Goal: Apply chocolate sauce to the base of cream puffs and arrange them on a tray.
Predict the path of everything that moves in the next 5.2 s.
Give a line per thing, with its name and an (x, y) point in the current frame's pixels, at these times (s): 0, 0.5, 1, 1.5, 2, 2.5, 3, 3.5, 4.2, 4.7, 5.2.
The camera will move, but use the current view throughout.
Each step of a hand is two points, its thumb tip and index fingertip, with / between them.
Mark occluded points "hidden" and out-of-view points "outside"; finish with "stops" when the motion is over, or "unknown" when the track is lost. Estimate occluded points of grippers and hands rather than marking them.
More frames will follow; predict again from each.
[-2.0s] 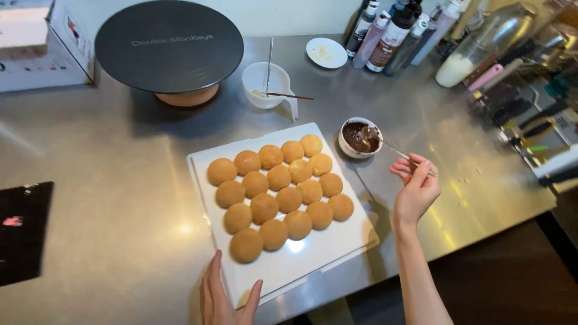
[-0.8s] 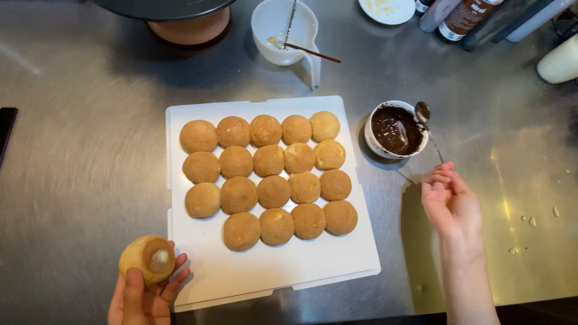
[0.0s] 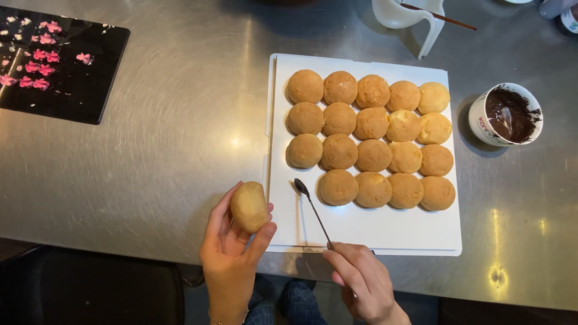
long metal spoon: (322, 226) (331, 221) (382, 213) (464, 220) (549, 154) (564, 157) (529, 188) (361, 229) (368, 227) (440, 214) (501, 229)
golden cream puff: (250, 207) (255, 204) (266, 207) (313, 190) stops
golden cream puff: (338, 187) (338, 187) (338, 187) (338, 187) (338, 187) (338, 190) (274, 192) (253, 206) (259, 204) (349, 205) (348, 190)
left hand: (274, 229)/(241, 187) (278, 227)/(246, 185) (292, 230)/(252, 186) (322, 206)/(304, 171) (332, 219)/(310, 171) (350, 200)/(337, 169) (288, 208)/(276, 168) (261, 217)/(244, 185) (281, 226)/(246, 180) (357, 225)/(340, 181) (346, 207)/(346, 169)
right hand: (328, 268)/(327, 252) (339, 258)/(338, 245) (445, 235)/(414, 226) (544, 258)/(508, 244) (555, 174)/(550, 166) outside outside/(570, 211) (371, 274)/(367, 257) (380, 261)/(377, 250) (503, 244)/(472, 232) outside/(540, 255)

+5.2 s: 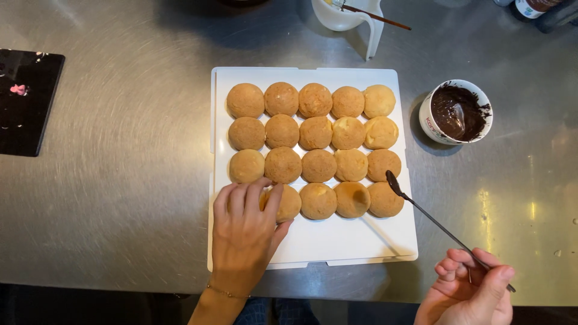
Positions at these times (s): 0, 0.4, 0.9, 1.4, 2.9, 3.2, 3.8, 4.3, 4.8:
long metal spoon: (444, 230) (497, 223) (484, 152) (505, 149) (353, 247) (376, 251) (412, 222) (512, 207) (503, 158)
golden cream puff: (317, 200) (317, 200) (324, 205) (283, 223) (236, 256) (254, 257) (323, 218) (329, 205) (329, 205)
golden cream puff: (351, 200) (351, 200) (351, 200) (351, 200) (351, 200) (351, 200) (351, 200) (351, 200) (362, 206)
left hand: (286, 221)/(279, 183) (299, 224)/(297, 188) (331, 211)/(312, 181) (298, 246)/(279, 200) (263, 282)/(219, 229) (281, 281)/(235, 232) (328, 228)/(310, 203) (335, 225)/(316, 188) (372, 217)/(348, 177)
right hand: (516, 274)/(482, 256) (566, 270)/(535, 248) (494, 164)/(485, 159) (558, 169)/(531, 159) (361, 281)/(361, 270) (398, 287)/(390, 270) (450, 238)/(434, 233) (570, 242)/(539, 226) (524, 169)/(506, 165)

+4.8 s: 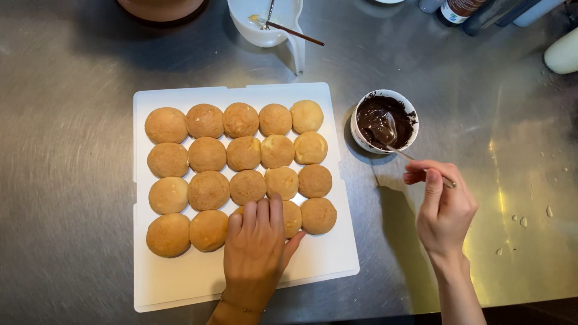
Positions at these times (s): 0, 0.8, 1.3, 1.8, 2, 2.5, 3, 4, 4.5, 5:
long metal spoon: (411, 159) (416, 190) (301, 256) (311, 256) (320, 258) (366, 232) (426, 224) (398, 156) stops
golden cream puff: (288, 219) (258, 273) (257, 282) (245, 287) (242, 284) (281, 236) (282, 219) stops
golden cream puff: (318, 216) (318, 216) (318, 216) (318, 216) (318, 216) (318, 216) (318, 216) (286, 312) (266, 304) (279, 296)
left hand: (301, 229)/(269, 192) (274, 293)/(256, 256) (272, 306)/(252, 265) (261, 311)/(234, 263) (263, 310)/(228, 260) (291, 253)/(264, 217) (307, 235)/(279, 198) (276, 316)/(279, 291) outside/(264, 284) (297, 321)/(274, 272)
right hand: (428, 169)/(415, 165) (468, 205)/(449, 203) (315, 298)/(313, 284) (323, 292)/(323, 279) (338, 295)/(337, 279) (414, 253)/(392, 243) (487, 256)/(458, 242) (284, 256)/(304, 211) (369, 221)/(391, 201) (413, 164)/(405, 159)

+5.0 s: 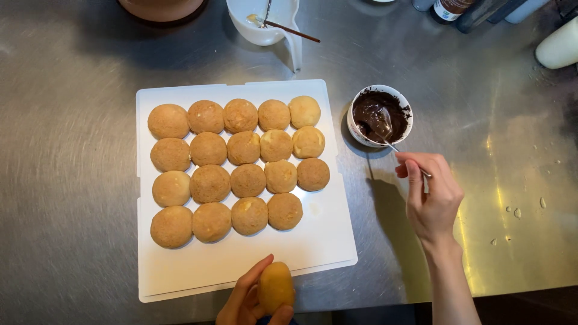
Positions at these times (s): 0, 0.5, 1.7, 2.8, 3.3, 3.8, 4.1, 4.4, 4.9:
long metal spoon: (397, 151) (417, 141) (352, 243) (406, 144) stops
golden cream puff: (275, 288) (253, 278) (240, 275) (286, 271) (251, 271) (336, 251) (321, 223) (315, 223) (314, 216)
left hand: (293, 313)/(271, 265) (261, 295)/(246, 256) (252, 296)/(231, 252) (303, 294)/(268, 249) (263, 287)/(235, 244) (310, 251)/(312, 219) (286, 254)/(271, 219) (283, 244)/(276, 219) (308, 231)/(283, 197)
right hand: (410, 157)/(402, 153) (455, 160)/(443, 156) (369, 278)/(367, 267) (413, 224)/(404, 215) (342, 265)/(335, 249) (321, 278)/(344, 235) (310, 244)/(330, 206) (309, 247)/(328, 208) (326, 239)/(343, 197)

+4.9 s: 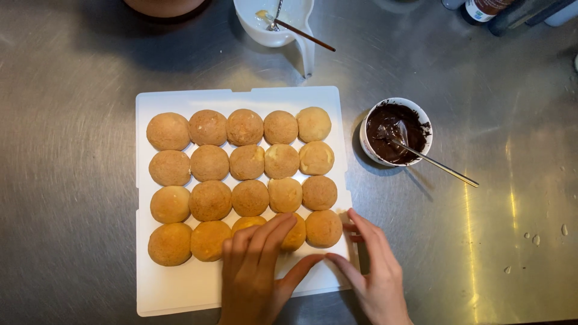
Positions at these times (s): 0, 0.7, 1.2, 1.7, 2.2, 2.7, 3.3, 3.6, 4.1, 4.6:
long metal spoon: (432, 161) (420, 173) (422, 156) (344, 222) (355, 222) (386, 199) (424, 192) (458, 181) (441, 158) (411, 172)
golden cream puff: (319, 193) (334, 188) (244, 202) (220, 202) (245, 199) (309, 191) (323, 185) stops
pale golden cream puff: (316, 158) (316, 158) (316, 158) (316, 158) (316, 158) (316, 158) (316, 158) (316, 158) (325, 152) (262, 132)
left hand: (317, 250)/(291, 215) (339, 193)/(318, 169) (229, 205)/(238, 184) (223, 220)/(211, 183) (258, 219)/(233, 183) (325, 201)/(290, 170) (331, 182)/(308, 168) (335, 174)/(309, 162) (333, 159)/(314, 133) (274, 141)/(249, 118)
right hand: (336, 255)/(355, 212) (441, 187)/(432, 180) (459, 177)/(451, 171) (367, 259)/(361, 247) (376, 259)/(373, 244) (439, 210)/(417, 208) (480, 217)/(456, 209) (508, 204)/(483, 193) (472, 178)/(458, 170) (460, 194)/(442, 187)

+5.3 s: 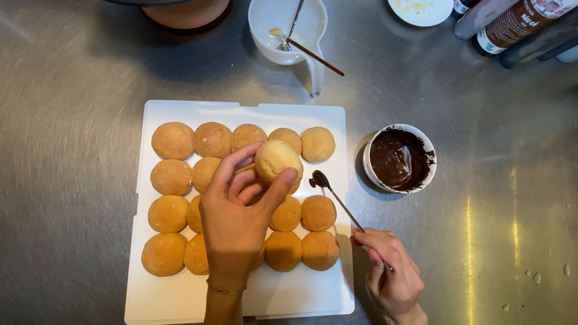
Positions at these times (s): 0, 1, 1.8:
long metal spoon: (350, 215) (446, 184) (446, 184)
pale golden cream puff: (278, 162) (319, 173) (319, 167)
left hand: (293, 180)/(264, 146) (338, 184)/(311, 156) (130, 256)/(147, 226)
right hand: (366, 248)/(364, 237) (432, 255)/(432, 240) (356, 254)/(357, 236)

